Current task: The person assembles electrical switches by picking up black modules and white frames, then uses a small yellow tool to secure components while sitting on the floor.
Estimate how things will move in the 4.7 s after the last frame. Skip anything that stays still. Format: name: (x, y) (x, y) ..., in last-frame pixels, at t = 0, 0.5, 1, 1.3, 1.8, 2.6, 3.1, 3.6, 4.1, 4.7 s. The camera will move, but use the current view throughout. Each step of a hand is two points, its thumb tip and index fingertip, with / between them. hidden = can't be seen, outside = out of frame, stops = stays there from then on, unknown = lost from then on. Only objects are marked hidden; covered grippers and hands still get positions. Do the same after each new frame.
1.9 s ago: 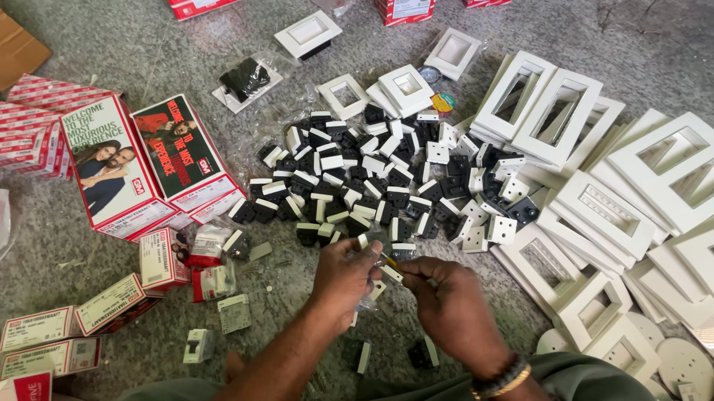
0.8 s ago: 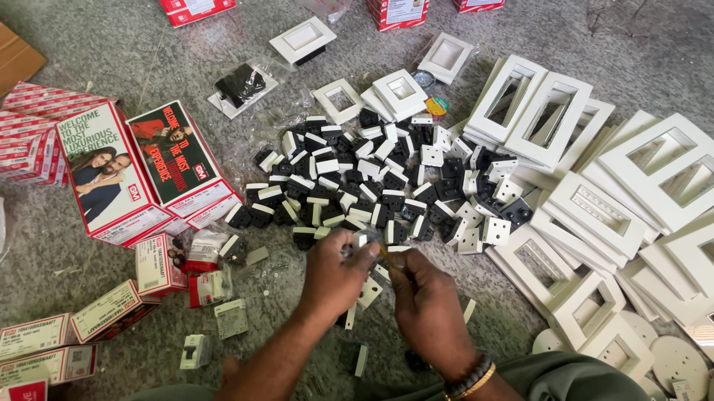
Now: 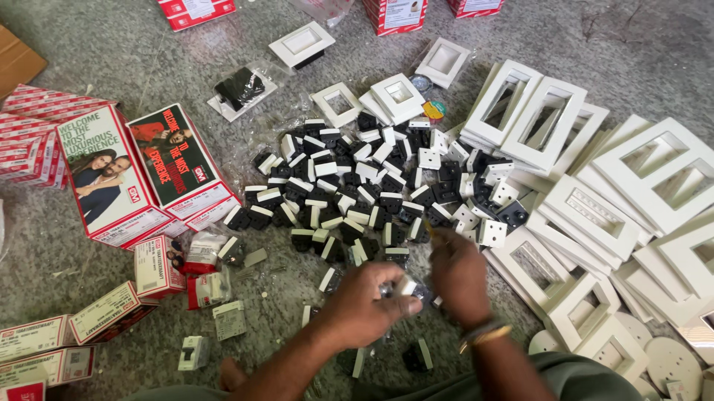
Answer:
small yellow screwdriver: (431, 232) (423, 251) (410, 268) (413, 279) (426, 254) (428, 253) (419, 257) (406, 249) (419, 246) (439, 271)
black and white switch module: (406, 290) (385, 258) (375, 278) (380, 279) (388, 267) (377, 256) (377, 259) (376, 252) (377, 255) hidden
bunch of clear plastic wrappers: hidden (355, 303) (345, 310) (346, 314) (347, 315) hidden hidden (363, 298) (367, 307) (342, 271)
left hand: (408, 288)/(393, 288) (387, 257)/(384, 263) (375, 242)/(383, 277) (389, 263)/(382, 284) (391, 283)/(390, 259) (387, 272)/(380, 248) (386, 273)/(383, 251) (381, 260)/(390, 247) (378, 252)/(382, 248) (353, 234)/(356, 252)
right hand: (434, 249)/(428, 241) (399, 269)/(395, 251) (391, 277)/(386, 277) (393, 275)/(397, 276) (411, 259)/(411, 267) (401, 264)/(397, 267) (398, 271)/(399, 278) (389, 273)/(389, 277) (400, 262)/(392, 254) (430, 282)/(426, 269)

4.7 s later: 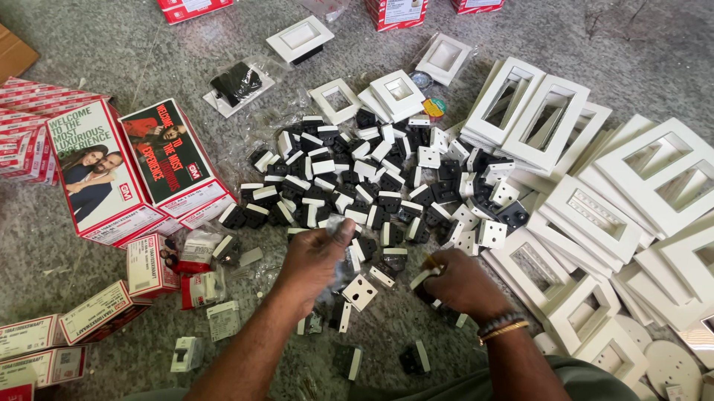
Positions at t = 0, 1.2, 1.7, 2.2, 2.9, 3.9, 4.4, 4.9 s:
small yellow screwdriver: (435, 268) (419, 254) (394, 264) (395, 274) (437, 227) (416, 244) (428, 236) (426, 238)
black and white switch module: (424, 285) (380, 247) (363, 237) (367, 246) (404, 274) (385, 258) (389, 261) (379, 267)
bunch of clear plastic wrappers: (337, 267) (354, 302) (347, 290) (362, 300) (379, 316) (359, 307) (355, 301) (340, 305)
left hand: (348, 231)/(351, 248) (378, 248)/(376, 251) (367, 245)/(360, 235) (373, 254)/(363, 242) (401, 284)/(399, 267) (391, 274)/(380, 250) (383, 269)/(381, 244) (365, 247)/(378, 263)
right hand: (425, 279)/(422, 266) (403, 257)/(395, 253) (400, 278)/(390, 255) (394, 282)/(379, 267) (440, 243)/(430, 237) (400, 262)/(399, 268) (405, 252)/(401, 267) (421, 250)/(406, 238)

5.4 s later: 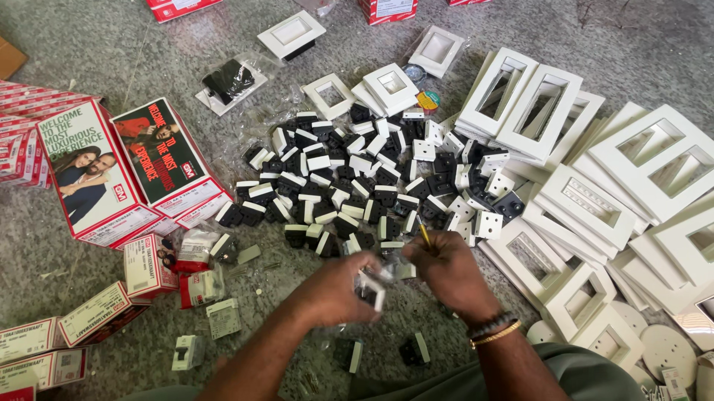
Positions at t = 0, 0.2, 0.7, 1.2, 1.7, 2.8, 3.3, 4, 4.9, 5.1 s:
small yellow screwdriver: (425, 236) (423, 244) (482, 239) (451, 251) (399, 265) (392, 272) (380, 267) (379, 251) (404, 243) (393, 260)
black and white switch module: (370, 291) (385, 332) stops
black and white switch module: hidden (452, 309) (452, 309) (437, 270) (356, 238) (360, 254) (357, 255) (354, 248) (372, 255) (363, 272)
bunch of clear plastic wrappers: (346, 267) (349, 255) (358, 277) (346, 304) (341, 289) (338, 310) hidden hidden (328, 306) (325, 301)
left hand: (382, 310)/(380, 275) (386, 273)/(370, 259) (365, 261)/(350, 252) (375, 242)/(377, 261) (362, 243)/(351, 230) (376, 257)/(357, 247) (375, 263)/(355, 246) (363, 262)/(361, 226) (369, 256)/(363, 242) (361, 245)/(360, 256)
right hand: (407, 250)/(406, 265) (410, 255)/(408, 270) (442, 276)/(453, 247) (423, 284)/(432, 268) (403, 283)/(395, 255) (394, 281)/(381, 274) (391, 283)/(381, 271) (392, 259)/(384, 259) (379, 263)/(377, 240) (372, 272)/(367, 258)

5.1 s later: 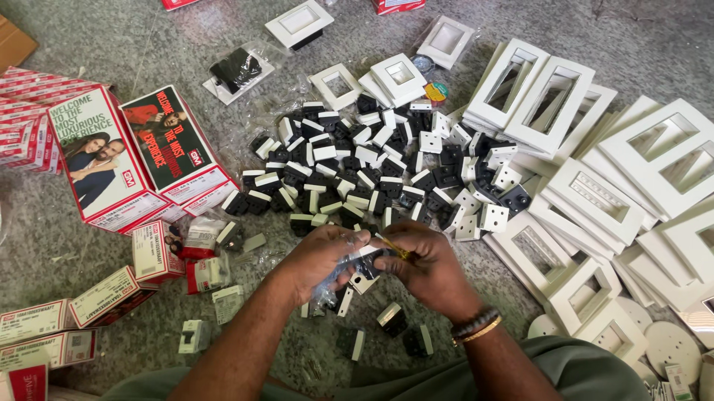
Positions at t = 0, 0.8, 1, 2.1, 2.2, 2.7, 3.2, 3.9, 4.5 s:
small yellow screwdriver: (396, 248) (427, 217) (405, 231) (389, 279) (387, 279) (377, 278) (377, 278) (377, 278) (395, 281)
black and white switch module: (366, 261) (390, 251) (382, 235) (390, 301) stops
black and white switch module: (418, 341) (418, 341) (418, 341) (418, 341) (418, 341) (418, 341) (418, 341) (413, 340) (369, 274)
bunch of clear plastic wrappers: (328, 290) (351, 288) (350, 274) (329, 257) (345, 250) (590, 322) hidden hidden hidden
left hand: (364, 234)/(363, 246) (392, 270)/(388, 239) (381, 252)/(381, 235) (327, 200)/(332, 234) (326, 209)/(347, 233) (366, 261)/(353, 201) (338, 237)/(328, 205) (367, 281)/(359, 264) (375, 237)/(389, 266)
right hand: (375, 261)/(370, 247) (406, 230)/(404, 233) (393, 244)/(384, 234) (392, 274)/(393, 264) (383, 247)/(368, 230) (542, 338)/(529, 319) (620, 369)/(634, 337) (411, 354)/(418, 314) (406, 280)/(403, 264)

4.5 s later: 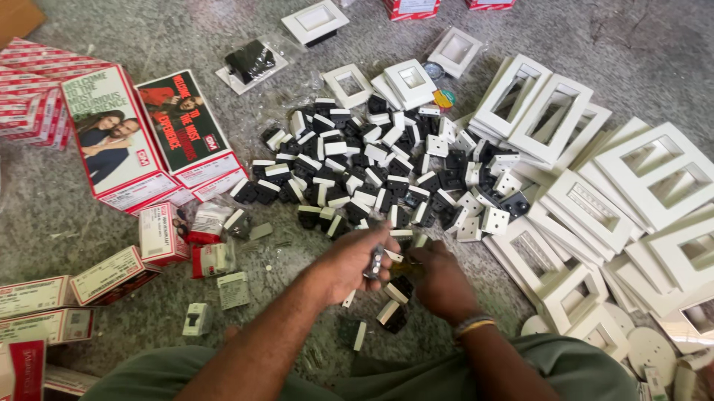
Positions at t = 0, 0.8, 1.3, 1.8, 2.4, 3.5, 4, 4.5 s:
small yellow screwdriver: (404, 267) (392, 244) (398, 244) (405, 246) (440, 232) (432, 228) (453, 226) (475, 221)
black and white switch module: (376, 262) (359, 216) (373, 233) (373, 234) (388, 242) (391, 244) (398, 250) (393, 254)
clear plastic wrapper: hidden hidden hidden hidden hidden (404, 251) (417, 239) (429, 246)
left hand: (385, 226)/(395, 256) (362, 222)/(359, 201) (383, 241)/(376, 221) (376, 246)/(379, 217) (387, 239)/(391, 230) (391, 258)/(397, 235) (399, 261)/(394, 240) (401, 256)/(397, 238)
right hand: (410, 270)/(407, 255) (398, 258)/(385, 241) (399, 258)/(390, 250) (409, 254)/(401, 258) (413, 249)/(412, 241) (407, 246)/(404, 250) (421, 239)/(417, 244) (439, 235)/(445, 242)

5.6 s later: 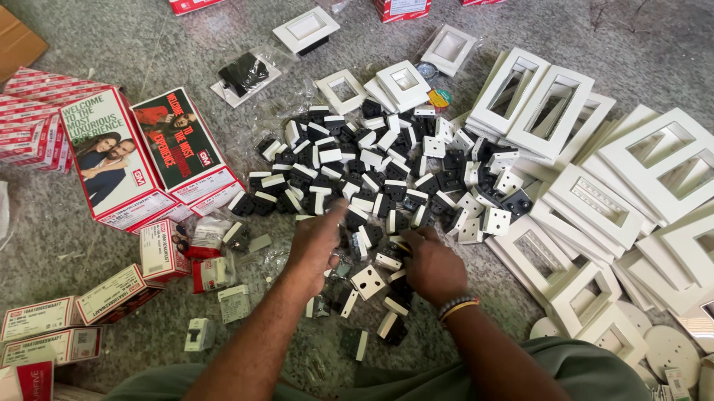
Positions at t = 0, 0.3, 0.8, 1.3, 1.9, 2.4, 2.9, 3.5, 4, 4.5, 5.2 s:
small yellow screwdriver: (404, 245) (407, 239) (390, 246) (383, 251) (394, 240) (430, 222) (407, 247) (404, 248) (420, 223) (413, 229) (471, 207)
black and white switch module: (358, 245) (354, 240) (356, 228) (360, 225) (371, 231) (375, 232) (378, 255) (379, 248) (379, 240) (383, 227) (383, 253)
clear plastic wrapper: hidden hidden hidden hidden hidden hidden hidden hidden (397, 250) (411, 242) (429, 232)
left hand: (340, 217)/(328, 237) (353, 237)/(351, 231) (360, 235)/(357, 230) (361, 228)/(357, 230) (383, 243)/(374, 245) (371, 235)/(376, 241) (380, 230)/(351, 263) (390, 250)/(382, 250) (386, 249)/(390, 232) (384, 236)/(373, 223) (390, 257)/(389, 239)
right hand: (406, 260)/(406, 236) (405, 259)/(406, 246) (400, 265)/(394, 247) (395, 268)/(384, 255) (404, 253)/(396, 245) (415, 241)/(413, 224) (384, 268)/(382, 254) (394, 250)/(394, 253) (405, 239)/(398, 234) (395, 248)/(394, 253) (449, 219)/(446, 220)

